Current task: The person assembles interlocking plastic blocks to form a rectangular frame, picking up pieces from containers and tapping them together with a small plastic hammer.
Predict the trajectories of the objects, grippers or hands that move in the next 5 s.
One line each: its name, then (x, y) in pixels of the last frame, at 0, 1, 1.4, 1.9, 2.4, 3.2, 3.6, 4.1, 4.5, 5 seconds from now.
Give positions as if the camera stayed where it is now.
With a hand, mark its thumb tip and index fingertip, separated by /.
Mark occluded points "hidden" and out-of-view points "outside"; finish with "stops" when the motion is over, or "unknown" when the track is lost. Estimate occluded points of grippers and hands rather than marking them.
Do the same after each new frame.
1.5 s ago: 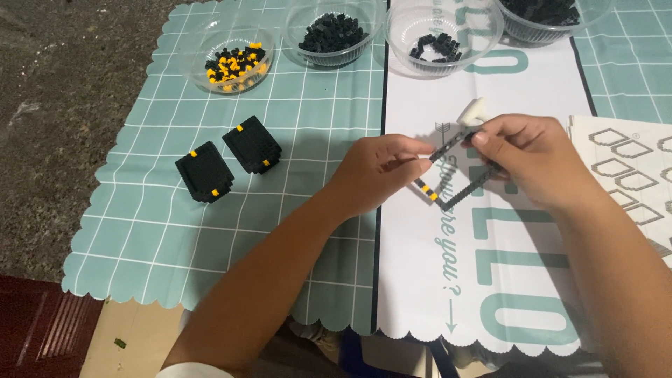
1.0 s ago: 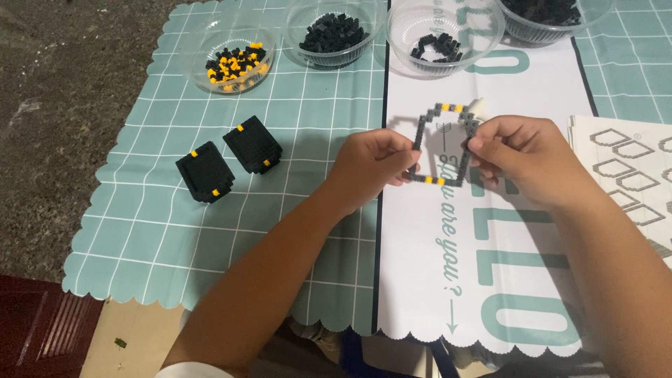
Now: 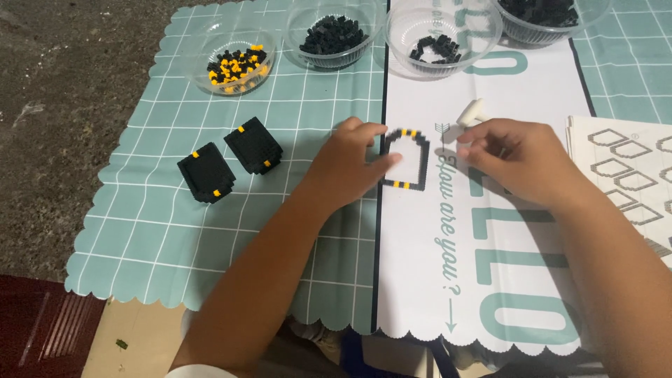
black rectangular block frame with yellow marks: (404, 160) (433, 177) (405, 176) (397, 169) (355, 160) (331, 160) stops
left hand: (397, 161)/(385, 134) (389, 175)/(409, 163) (414, 212)/(418, 144) (403, 202)/(407, 131) (360, 190)/(357, 121) (384, 187)/(379, 139) (366, 170)/(366, 136) (364, 166)/(360, 127) (366, 154)/(362, 121) (365, 157)/(361, 122)
right hand: (461, 153)/(461, 150) (447, 207)/(448, 195) (449, 156)/(439, 147) (465, 140)/(448, 147) (462, 144)/(448, 153) (460, 170)/(461, 164) (454, 165)/(448, 163) (448, 168)/(455, 165) (454, 162)/(453, 160) (448, 169)/(442, 172)

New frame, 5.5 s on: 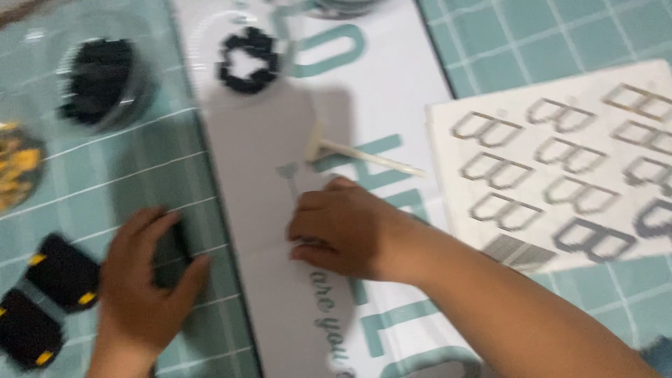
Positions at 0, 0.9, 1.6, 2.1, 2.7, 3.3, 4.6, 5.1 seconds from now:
tiny yellow block: hidden hidden hidden hidden (293, 216) (293, 217) (321, 257) (336, 268)
tiny black block: hidden hidden hidden outside (295, 223) (296, 223) hidden (285, 262)
left hand: (202, 258)/(174, 216) outside outside outside (275, 248)/(273, 224) (263, 248)/(269, 218) (298, 278)/(304, 251) (240, 275)/(247, 223)
right hand: (292, 253)/(295, 248) (297, 252)/(295, 250) (296, 250)/(294, 248) (297, 252)/(294, 250) (280, 272)/(265, 243) (287, 261)/(261, 240) (303, 220)/(287, 210) (275, 269)/(256, 252)

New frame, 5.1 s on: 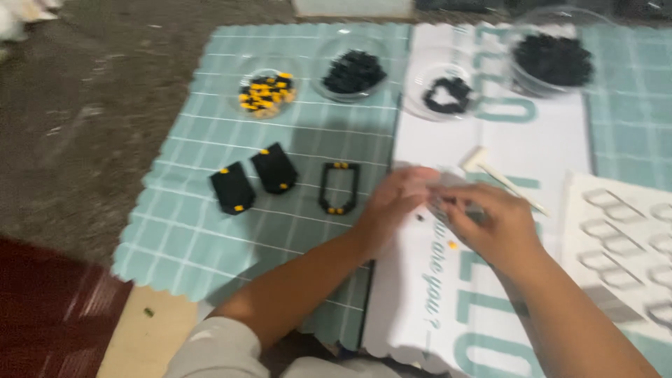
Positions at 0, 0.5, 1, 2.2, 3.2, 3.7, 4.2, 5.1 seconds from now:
left hand: (422, 198)/(431, 175) (409, 188)/(433, 182) (263, 71)/(284, 77) (278, 124)/(285, 121) (256, 94)/(262, 96) (248, 103)/(259, 106) (243, 78)/(256, 87) (427, 209)/(418, 214)
right hand: (441, 207)/(439, 189) (439, 204)/(432, 182) (473, 172)/(465, 178) (462, 179)/(455, 187) (468, 174)/(458, 184) (468, 174)/(458, 184) (469, 176)/(459, 184) (437, 229)/(429, 219)

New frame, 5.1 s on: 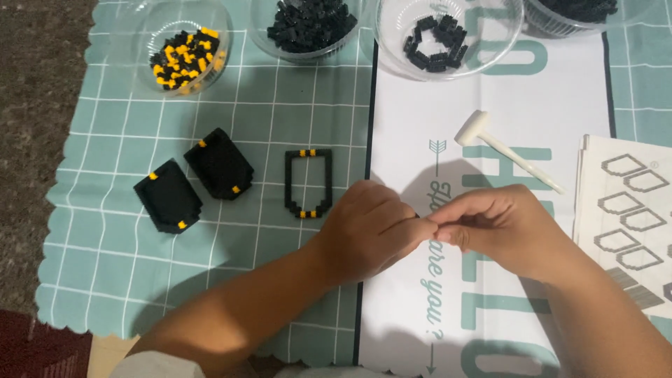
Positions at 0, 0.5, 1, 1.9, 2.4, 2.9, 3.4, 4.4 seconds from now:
tiny black block: (415, 220) (415, 220) (408, 224) (410, 225) (414, 229) (414, 232) (418, 233) (420, 234)
tiny yellow block: hidden (433, 220) (431, 222) (430, 221) (423, 232) stops
left hand: (430, 224)/(419, 232) (406, 227)/(408, 216) (406, 221)/(399, 220) (407, 239)/(412, 218) (407, 236)/(405, 224) (406, 234)/(408, 226) (410, 237)/(407, 231) (410, 235)/(404, 236)

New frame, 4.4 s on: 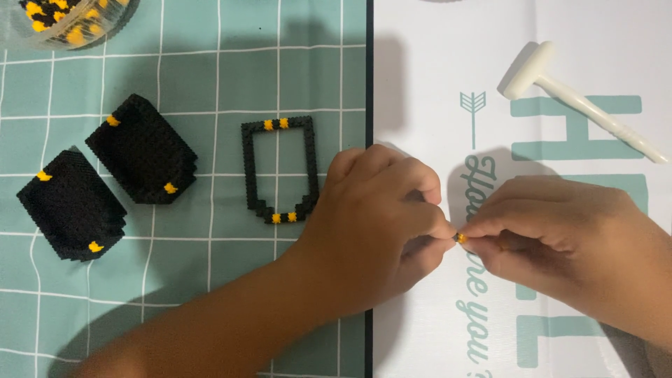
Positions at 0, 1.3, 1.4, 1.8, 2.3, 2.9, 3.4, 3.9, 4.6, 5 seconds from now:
small white plastic hammer: (573, 100) (573, 100) (572, 100) (554, 156) (526, 186) (509, 179) (540, 168) (530, 161) (528, 165) (524, 157)
tiny black block: (457, 237) (432, 196) stops
tiny yellow block: (462, 238) (439, 194) (436, 189) stops
left hand: (442, 240)/(435, 244) (429, 204)/(417, 204) (424, 201)/(414, 200) (422, 202)/(409, 207) (415, 201)/(416, 207) (414, 200)/(411, 215) (415, 199)/(408, 219) stops
right hand: (474, 246)/(467, 238) (583, 143)/(616, 89) (593, 130)/(608, 108) (585, 150)/(576, 140) (556, 167)/(544, 154) (557, 158)/(546, 152) (569, 136)/(557, 139) (564, 132)/(551, 136) (562, 124)/(545, 139) (559, 118)/(542, 134)

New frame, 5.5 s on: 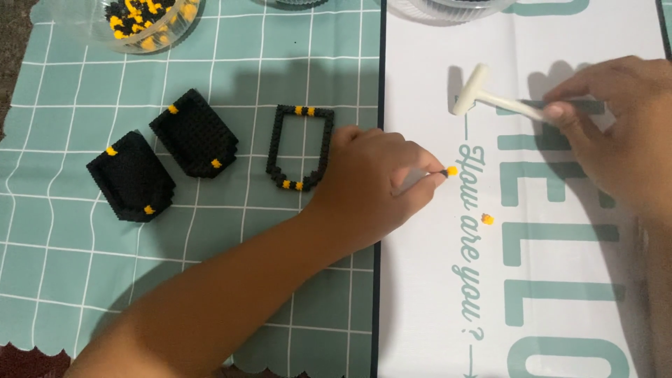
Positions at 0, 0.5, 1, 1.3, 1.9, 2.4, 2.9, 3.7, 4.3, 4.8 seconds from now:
small white plastic hammer: (507, 105) (507, 100) (507, 100) (507, 100) (507, 100) (507, 100) (507, 152) (496, 147) (496, 147) (519, 141)
tiny black block: (445, 172) (463, 180) (463, 185) (462, 189) (459, 192) (430, 169) stops
tiny yellow block: (452, 171) (470, 180) (471, 186) (469, 191) (466, 193) (436, 168) stops
left hand: (436, 178)/(436, 181) (449, 187)/(452, 190) (451, 186)/(445, 197) (452, 188)/(450, 197) (450, 186)/(448, 198) (421, 175)/(419, 174) (413, 173)/(411, 187) (411, 171)/(409, 189) (412, 172)/(409, 190) (415, 172)/(414, 188)
right hand: (547, 102)/(551, 101) (459, 191)/(485, 179) (463, 198)/(474, 180) (466, 201)/(472, 184) (468, 197)/(464, 190) (549, 143)/(575, 92) (598, 188)/(600, 187) (553, 127)/(563, 117) (551, 126)/(558, 117) (557, 125)/(565, 114)

